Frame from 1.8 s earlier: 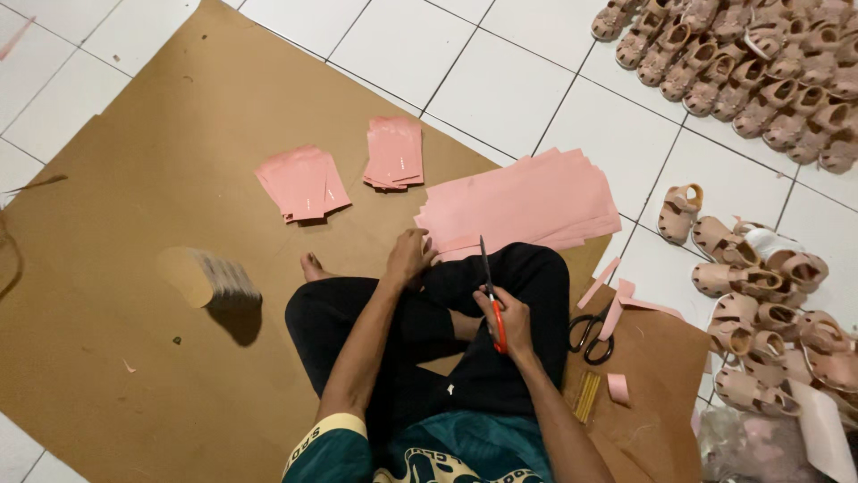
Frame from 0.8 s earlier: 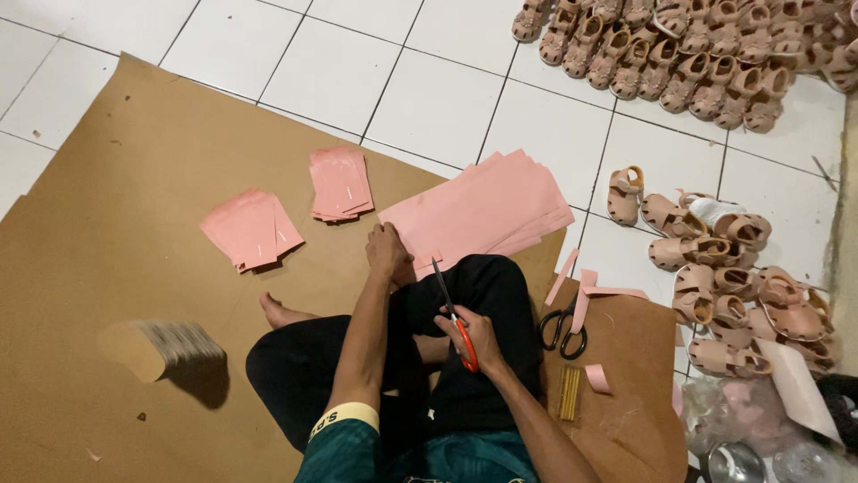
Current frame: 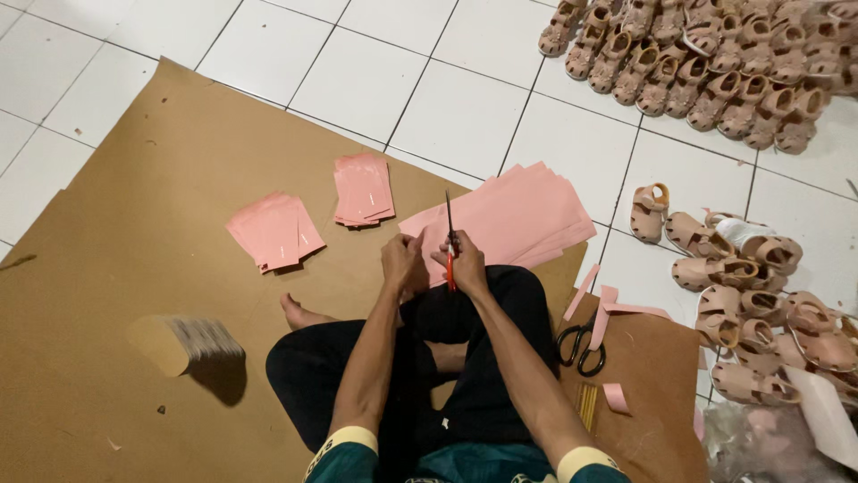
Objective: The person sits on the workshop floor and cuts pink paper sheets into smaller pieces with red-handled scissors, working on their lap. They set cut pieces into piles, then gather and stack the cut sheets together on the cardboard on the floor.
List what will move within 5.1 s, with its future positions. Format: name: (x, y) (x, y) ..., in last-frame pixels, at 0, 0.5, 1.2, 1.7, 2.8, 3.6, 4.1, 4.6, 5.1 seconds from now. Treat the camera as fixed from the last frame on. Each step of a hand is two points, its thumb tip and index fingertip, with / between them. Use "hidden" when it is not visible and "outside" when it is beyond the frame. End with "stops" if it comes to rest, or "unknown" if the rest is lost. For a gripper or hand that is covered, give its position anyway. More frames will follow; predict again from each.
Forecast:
red-handled scissors: (450, 246) (486, 228) (614, 268) (543, 357) (489, 373) (480, 341) (482, 292) (493, 297) (444, 331)
large pink paper sheet: (487, 221) (489, 224) (547, 230) (479, 301) (475, 297) (473, 299) (493, 296) stops
small pink paper piece: hidden hidden hidden hidden hidden hidden (432, 338) (427, 277) (351, 243)
left hand: (420, 230)/(415, 235) (440, 255)/(434, 238) (554, 248)/(550, 268) (445, 325)/(444, 325) (434, 318)/(431, 296) (434, 322)/(430, 308) (413, 345)/(419, 324) (447, 320)/(439, 293) (361, 265)/(357, 275)
right hand: (427, 250)/(445, 238) (459, 223)/(477, 216) (575, 258)/(599, 258) (517, 356)/(521, 351) (480, 368)/(478, 389) (468, 336)/(476, 362) (453, 314)/(464, 303) (455, 294)/(473, 292) (431, 333)/(424, 326)

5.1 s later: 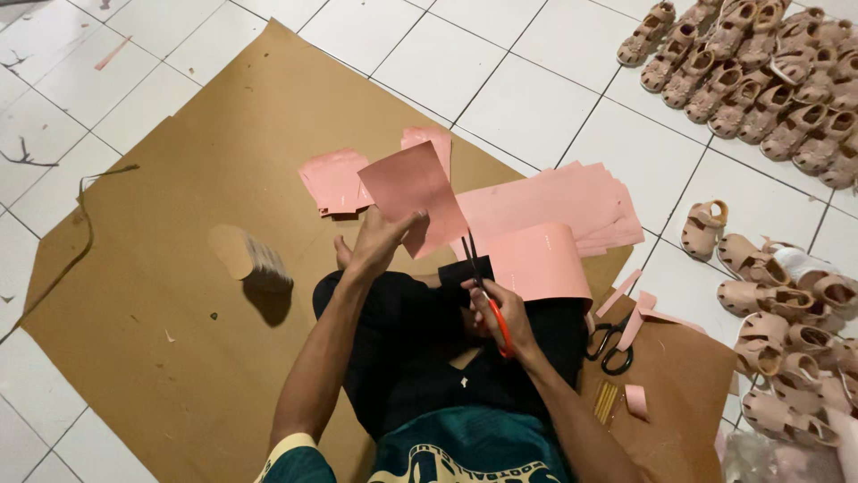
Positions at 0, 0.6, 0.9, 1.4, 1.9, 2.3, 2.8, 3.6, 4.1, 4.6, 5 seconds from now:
red-handled scissors: (484, 294) (479, 292) (484, 282) (485, 280) (486, 276) (483, 323) (524, 336) (523, 360) (508, 348) (510, 337) (507, 330)
large pink paper sheet: (536, 263) (536, 263) (536, 263) (536, 263) (536, 263) (536, 263) (535, 264) (534, 269) (531, 278) stops
small pink paper piece: (414, 199) (421, 214) (434, 227) (440, 234) (448, 255) (386, 231) (350, 184) hidden hidden hidden hidden
left hand: (420, 217)/(415, 227) (430, 229)/(428, 231) (440, 241)/(436, 236) (450, 252)/(446, 250) (456, 273)/(453, 253) (384, 230)/(385, 232) (499, 275)/(472, 255) (497, 285)/(491, 258) (494, 298)/(486, 264) (497, 304)/(492, 266) (489, 310)/(483, 274)
right hand: (473, 290)/(465, 288) (467, 290)/(471, 311) (475, 279)/(472, 299) (475, 277)/(477, 308) (483, 275)/(487, 314) (481, 313)/(472, 332) (521, 329)/(509, 343) (516, 355)/(504, 361) (500, 344)/(490, 346) (503, 331)/(494, 349) (499, 322)/(500, 352)

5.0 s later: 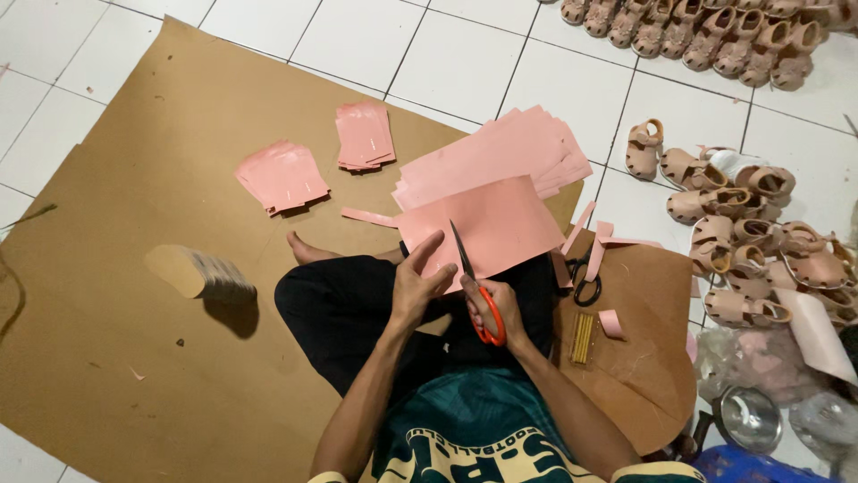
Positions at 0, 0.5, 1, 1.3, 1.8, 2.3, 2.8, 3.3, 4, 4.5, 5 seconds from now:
red-handled scissors: (475, 284) (463, 267) (493, 282) (507, 281) (511, 279) (500, 306) (490, 296) (483, 284) (478, 277) (485, 267) (495, 269)
large pink paper sheet: (480, 229) (479, 219) (492, 217) (492, 217) (497, 221) (474, 210) (475, 224) (472, 230) (473, 237) (487, 226) (487, 226)
small pink paper piece: hidden hidden (378, 190) (366, 129) (369, 132) hidden hidden hidden hidden hidden hidden
small pink paper piece: hidden hidden hidden hidden hidden hidden hidden hidden hidden (380, 201) (278, 176)
left hand: (452, 269)/(440, 235) (444, 275)/(432, 243) (384, 197)/(336, 168) (399, 168)/(370, 160) (476, 239)/(470, 227) (441, 232)/(441, 220) (443, 240)/(441, 222) (442, 248)/(440, 232) (438, 235)/(436, 227) (359, 215)/(359, 212) (296, 179)/(282, 189)
right hand: (465, 278)/(472, 308) (453, 261)/(464, 290) (490, 274)/(482, 293) (504, 274)/(487, 283) (507, 273)/(498, 266) (496, 297)/(483, 314) (479, 291)/(480, 310) (471, 279)/(473, 298) (464, 270)/(477, 297) (479, 257)/(478, 279) (491, 259)/(481, 275)

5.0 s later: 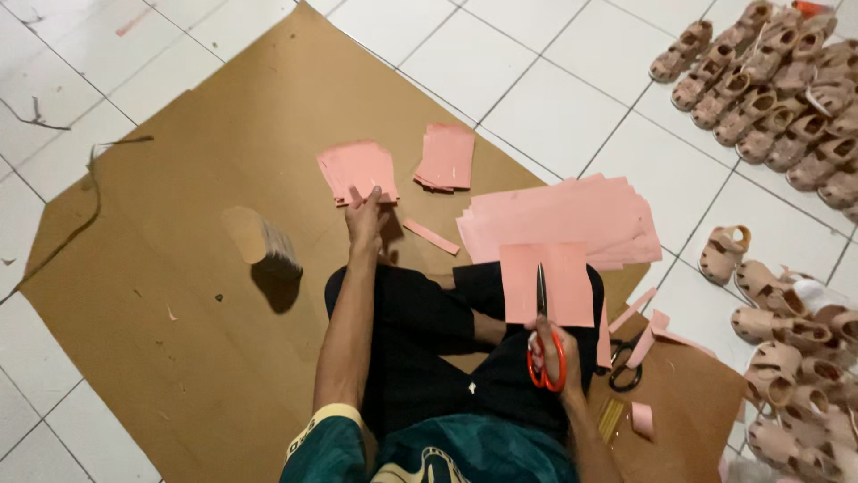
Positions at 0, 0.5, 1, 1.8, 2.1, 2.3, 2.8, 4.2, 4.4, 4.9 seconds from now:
red-handled scissors: (543, 329) (568, 321) (514, 312) (517, 300) (514, 306) (514, 299) (517, 305) (522, 290) (528, 288) (505, 298)
large pink paper sheet: (547, 283) (559, 284) (479, 197) (492, 226) (482, 231) (489, 246) (489, 275) hidden hidden hidden
small pink paper piece: hidden hidden hidden hidden hidden hidden hidden (474, 259) (427, 205) (363, 163)
left hand: (378, 183)/(361, 188) (534, 293)/(527, 271) (453, 215)/(449, 211) (469, 242)/(464, 238) (466, 235)/(462, 226) (475, 243)/(471, 235) (484, 274)/(479, 265) (467, 249)/(460, 235) (417, 228)/(416, 222) (374, 174)/(363, 166)
right hand: (542, 317)/(526, 330) (567, 312)/(549, 306) (494, 306)/(490, 303) (498, 295)/(500, 315) (495, 302)/(501, 324) (498, 295)/(500, 316) (505, 304)/(502, 323) (504, 293)/(507, 303) (514, 282)/(518, 296) (490, 299)/(495, 307)

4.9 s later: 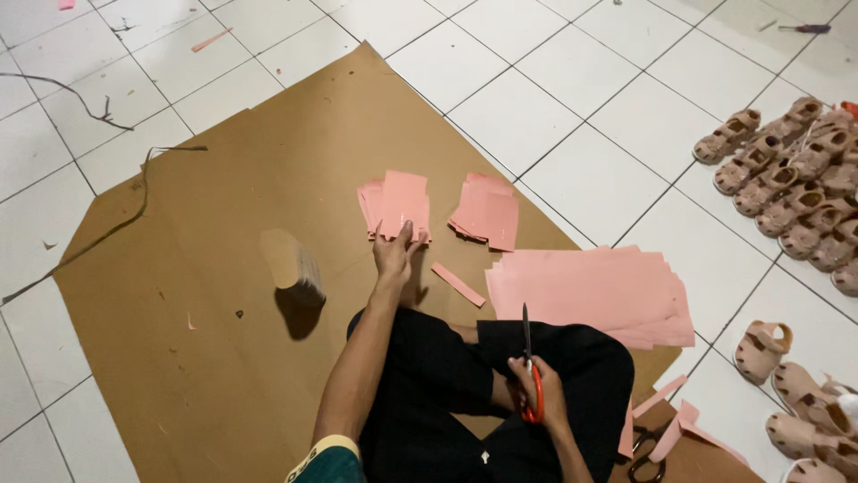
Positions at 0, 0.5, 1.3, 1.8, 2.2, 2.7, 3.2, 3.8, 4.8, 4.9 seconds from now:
red-handled scissors: (530, 365) (492, 398) (487, 416) (483, 428) stops
narrow stack of cut pink papers: (484, 211) (484, 211) (484, 211) (486, 214) (489, 212) (480, 223) (480, 214) (464, 265) (447, 262) (439, 252)
fanned stack of cut pink papers: (389, 209) (396, 214) (380, 211) (365, 222) stops
left hand: (413, 218)/(403, 208) (385, 226)/(363, 220) (394, 222)/(375, 229) (411, 217)/(391, 204) (477, 224)/(453, 207) (482, 239)/(477, 238) (485, 210)/(483, 219) (467, 273)/(468, 265) (442, 245)/(450, 256) (433, 246)/(428, 254)
right hand: (511, 360)/(514, 369) (492, 410)/(511, 387) (389, 224)/(405, 211) (497, 234)/(528, 227) (507, 222)/(503, 226) (492, 231)/(491, 233) (495, 213)/(492, 216) (514, 274)/(512, 264) (516, 274)/(512, 269) (519, 267)/(517, 260)

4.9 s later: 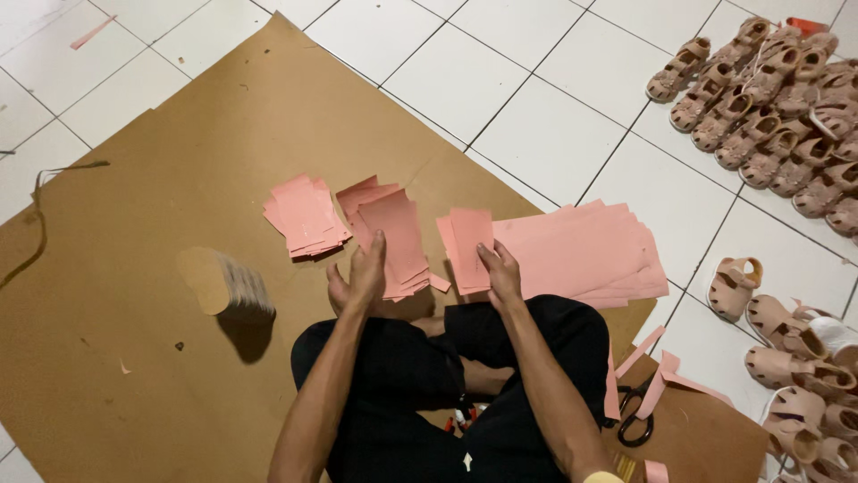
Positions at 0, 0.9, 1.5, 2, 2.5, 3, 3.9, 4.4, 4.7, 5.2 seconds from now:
narrow stack of cut pink papers: (389, 237) (393, 241) (387, 244) (395, 240) (394, 238) (387, 240) (386, 239) (390, 241) (397, 236) (423, 237)
left hand: (382, 231)/(380, 241) (411, 248)/(409, 237) (392, 237)/(394, 238) (395, 234)/(401, 232) (400, 235)/(405, 237) (380, 230)/(390, 228) (387, 233)/(390, 226) (384, 231)/(393, 232) (405, 236)/(403, 230) (415, 232)/(425, 227)
right hand: (478, 240)/(476, 232) (450, 241)/(451, 237) (485, 196)/(512, 196) (441, 232)/(440, 234) (419, 239)/(434, 234) (459, 217)/(457, 218) (461, 217)/(459, 214) (468, 198)/(474, 201) (418, 232)/(437, 224) (459, 220)/(459, 213)

